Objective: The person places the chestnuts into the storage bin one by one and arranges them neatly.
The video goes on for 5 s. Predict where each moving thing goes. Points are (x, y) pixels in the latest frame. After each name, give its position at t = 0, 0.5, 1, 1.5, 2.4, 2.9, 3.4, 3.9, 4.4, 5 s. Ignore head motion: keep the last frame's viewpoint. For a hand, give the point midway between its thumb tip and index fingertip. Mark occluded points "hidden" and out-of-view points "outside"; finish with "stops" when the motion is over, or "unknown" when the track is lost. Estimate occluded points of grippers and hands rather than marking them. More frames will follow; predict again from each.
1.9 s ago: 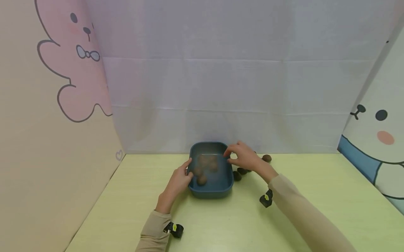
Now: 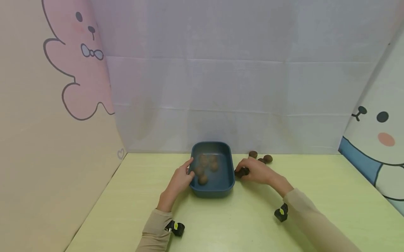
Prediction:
brown chestnut: (239, 174) (235, 159) (216, 161) (212, 168) (211, 172) stops
brown chestnut: (245, 171) (245, 171) (245, 171) (245, 171) (245, 171) (245, 171) (245, 171) (243, 172) (244, 168) (241, 161)
right hand: (239, 174) (232, 161) (215, 163) (210, 173) (221, 163) (234, 164) (242, 169) (242, 172) (242, 169) (239, 162)

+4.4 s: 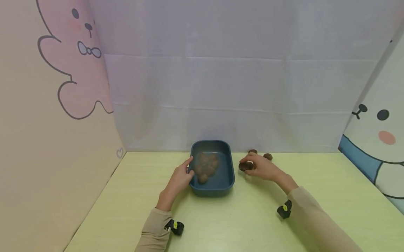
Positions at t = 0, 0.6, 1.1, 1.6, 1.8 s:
brown chestnut: (244, 167) (241, 160) (227, 160) (212, 168) (211, 171)
right hand: (242, 168) (238, 161) (224, 161) (210, 171) (209, 174)

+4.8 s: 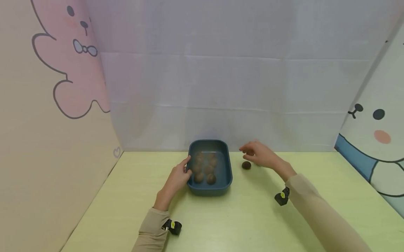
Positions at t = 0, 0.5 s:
right hand: (241, 154) (245, 162)

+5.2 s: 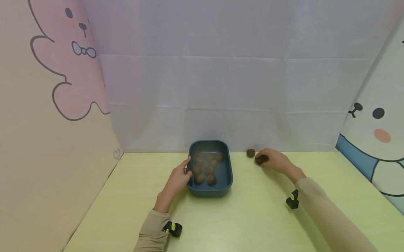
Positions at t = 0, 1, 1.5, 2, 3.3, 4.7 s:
brown chestnut: (259, 160) (239, 149) (222, 153) (221, 159) (221, 163) (221, 163)
brown chestnut: (265, 158) (265, 158) (265, 158) (265, 158) hidden (261, 150)
right hand: (258, 162) (238, 151) (219, 156) (219, 162) (255, 150) (258, 151)

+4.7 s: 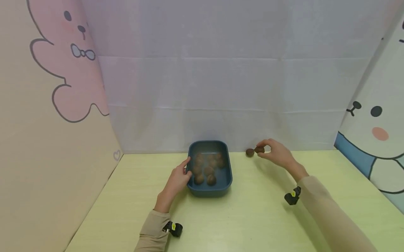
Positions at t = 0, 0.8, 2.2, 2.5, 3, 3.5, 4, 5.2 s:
brown chestnut: (259, 150) (233, 152) (221, 170) (221, 170) (221, 170) (221, 170) (221, 170) hidden
brown chestnut: (249, 153) (249, 153) (249, 153) (249, 153) (249, 153) (251, 151) (246, 149) (223, 167)
right hand: (257, 151) (230, 154) (221, 161) (235, 151) (247, 150) (248, 152) (243, 150) (220, 170)

